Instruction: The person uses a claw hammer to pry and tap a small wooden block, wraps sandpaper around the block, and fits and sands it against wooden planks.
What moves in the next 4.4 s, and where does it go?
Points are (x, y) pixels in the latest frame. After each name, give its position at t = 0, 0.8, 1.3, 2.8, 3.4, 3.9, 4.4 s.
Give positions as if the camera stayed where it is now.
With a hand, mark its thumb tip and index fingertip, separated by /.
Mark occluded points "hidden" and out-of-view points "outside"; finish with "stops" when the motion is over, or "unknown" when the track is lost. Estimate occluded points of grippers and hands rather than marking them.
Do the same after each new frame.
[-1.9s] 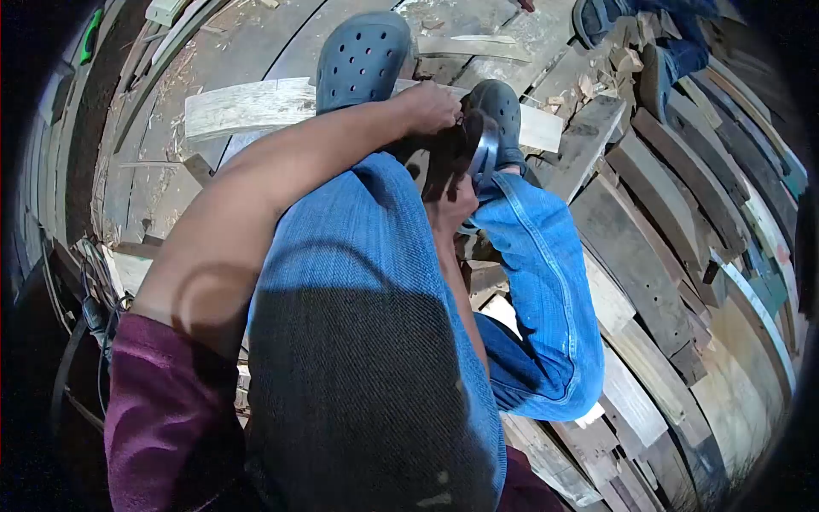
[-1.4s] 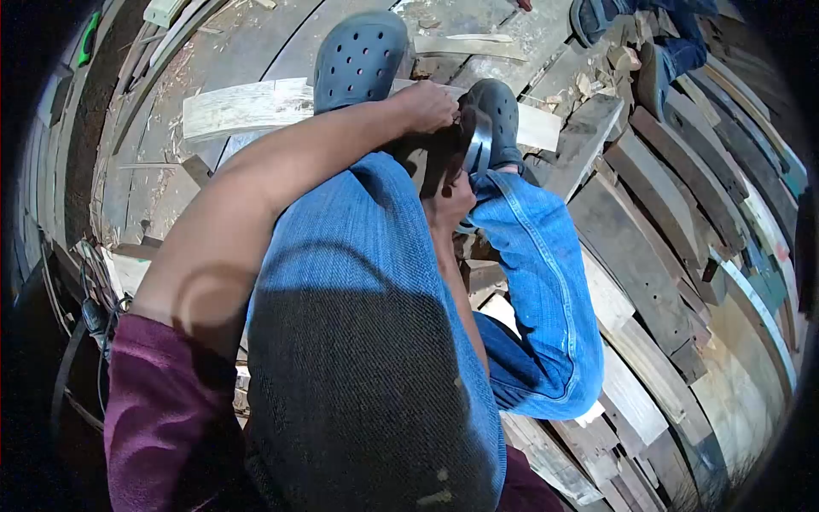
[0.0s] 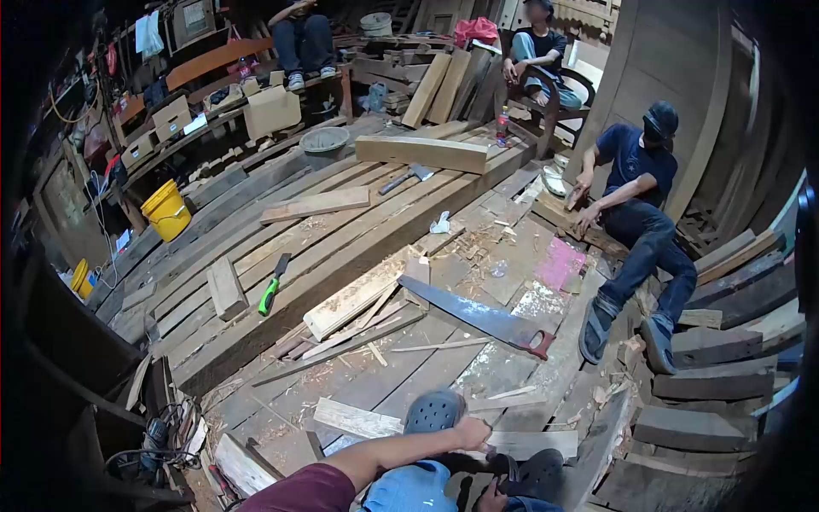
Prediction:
claw hammer: (509, 484) (512, 473) (510, 470) (487, 476) (519, 469) (503, 469) (500, 474)
right hand: (496, 473)/(489, 480) (513, 474)/(494, 490) (511, 469)/(496, 488) (485, 479)/(482, 484) (519, 469)/(499, 485) (500, 470)/(484, 488) (496, 474)/(481, 488)

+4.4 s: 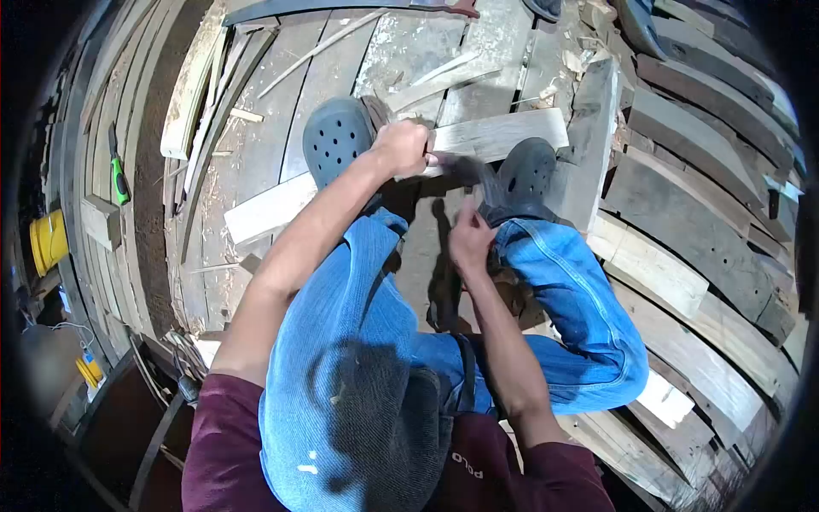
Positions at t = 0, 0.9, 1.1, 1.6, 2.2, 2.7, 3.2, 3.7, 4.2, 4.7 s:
claw hammer: (476, 195) (471, 217) (472, 208) (467, 212) (464, 198) (471, 205) (471, 189) (463, 191) (477, 196) (468, 188)
left hand: (434, 162)/(419, 152) (409, 162)/(409, 159) (405, 165)/(406, 158) (406, 165)/(407, 157) (417, 159)/(410, 154) (419, 161)/(413, 154) (418, 159)/(416, 153) (423, 159)/(415, 153) (422, 157)/(416, 152) (415, 155)/(413, 153)
right hand: (471, 199)/(460, 221) (471, 217)/(443, 230) (470, 209)/(443, 225) (464, 213)/(441, 229) (452, 202)/(442, 221) (463, 200)/(442, 221) (457, 194)/(450, 204) (444, 197)/(442, 205) (466, 200)/(449, 219) (454, 193)/(452, 205)

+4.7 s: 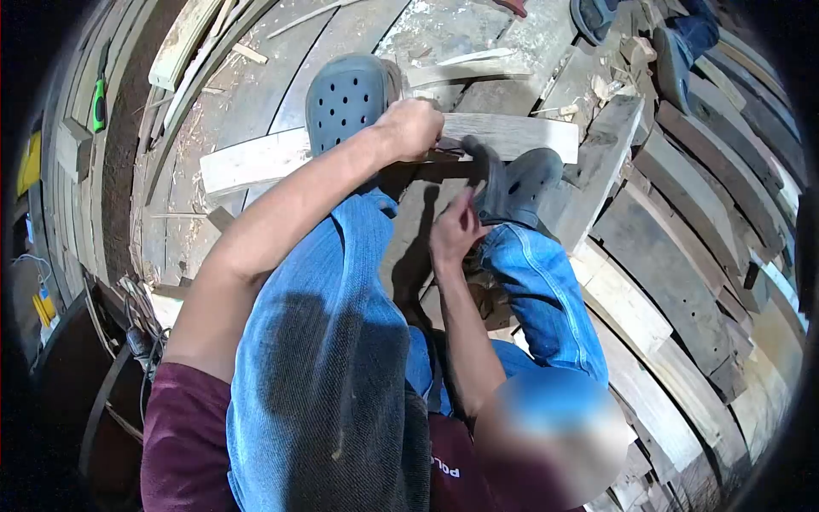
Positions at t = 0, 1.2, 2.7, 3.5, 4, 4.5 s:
claw hammer: (475, 187) (434, 185) (477, 237) (651, 236) (632, 243) (661, 242)
small wooden block wrapped in sandpaper: (445, 143) (460, 156) (586, 99) (616, 152) (601, 153) (588, 151)
left hand: (428, 139)/(425, 136) (441, 149)/(453, 141) (564, 125)/(597, 86) (566, 129)/(626, 122) (555, 136)/(616, 119) (552, 152)/(597, 125)
right hand: (460, 189)/(452, 199) (436, 196)/(432, 206) (450, 216)/(441, 208) (624, 180)/(631, 175) (594, 187)/(616, 176) (639, 197)/(629, 194)

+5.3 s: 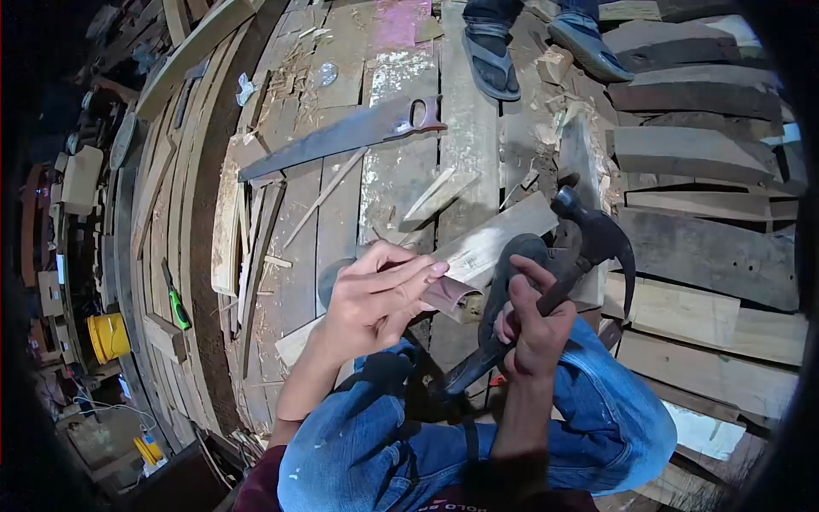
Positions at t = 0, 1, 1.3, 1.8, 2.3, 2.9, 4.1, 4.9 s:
claw hammer: (559, 289) (543, 318) (540, 320) (546, 330) (531, 341) (524, 349) (500, 336) (520, 283)
small wooden block wrapped in sandpaper: (448, 296) (467, 298) (470, 298) (475, 303) (462, 307) (457, 310) (448, 306) (482, 280)
left hand: (425, 307)/(444, 268) (444, 313)/(447, 287) (441, 310)/(443, 296) (444, 322)/(443, 307) (423, 344)/(433, 320) (435, 334)/(429, 346) (434, 316)/(413, 339) (482, 291)/(489, 281)
right hand: (508, 280)/(513, 263) (469, 313)/(482, 284) (475, 312)/(484, 280) (488, 314)/(490, 282) (473, 315)/(477, 290) (471, 320)/(475, 290) (456, 311)/(457, 299) (502, 270)/(490, 263)

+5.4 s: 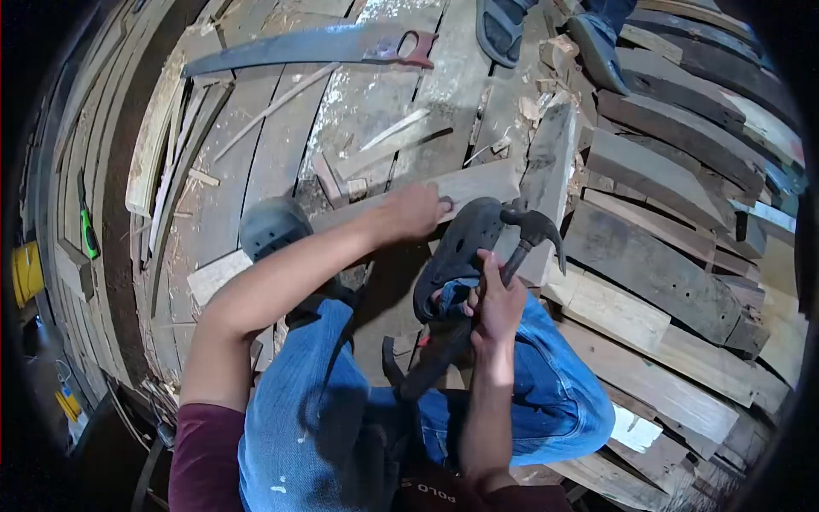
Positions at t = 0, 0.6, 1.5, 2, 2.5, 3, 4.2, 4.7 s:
claw hammer: (511, 268) (458, 253) (442, 248) (441, 241) (442, 246) (437, 241) (529, 240) (536, 245)
small wooden block wrapped in sandpaper: (440, 206) hidden hidden hidden hidden hidden (477, 236) (495, 262)
left hand: (451, 211)/(431, 205) (395, 229)/(395, 225) (396, 231)/(397, 223) (399, 222)/(396, 225) (397, 225)/(397, 224) (399, 225)/(396, 223) (463, 242)/(474, 223) (474, 264)/(503, 241)
right hand: (495, 252)/(478, 256) (449, 260)/(447, 265) (433, 251)/(434, 253) (436, 249)/(435, 250) (435, 254)/(435, 251) (430, 248)/(432, 252) (531, 245)/(503, 240) (525, 246)/(507, 246)

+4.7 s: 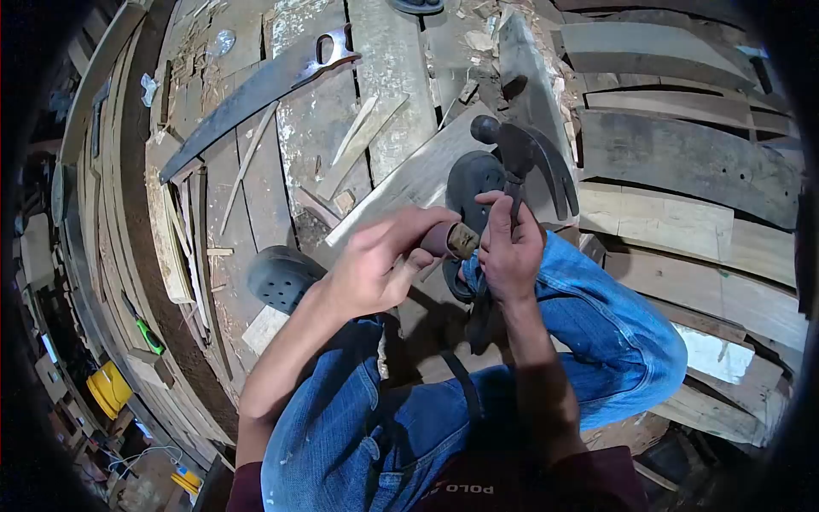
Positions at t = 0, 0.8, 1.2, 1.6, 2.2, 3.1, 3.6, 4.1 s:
claw hammer: (513, 192) (473, 193) (458, 206) (452, 206) (448, 207) (450, 236) stops
small wooden block wrapped in sandpaper: (448, 239) (438, 185) (422, 218) stops
left hand: (426, 250)/(445, 213) (423, 191)/(432, 180) (416, 224)/(414, 203) (399, 217)/(406, 201) (416, 208)/(416, 196) (415, 216)/(415, 205) (417, 215)/(414, 204) (407, 216)/(415, 203)
right hand: (495, 199)/(481, 206) (439, 192)/(440, 198) (428, 216)/(442, 208) (425, 220)/(437, 209) (420, 219)/(427, 202) (445, 247)/(439, 263) (453, 240)/(443, 261) (447, 245)/(443, 264)

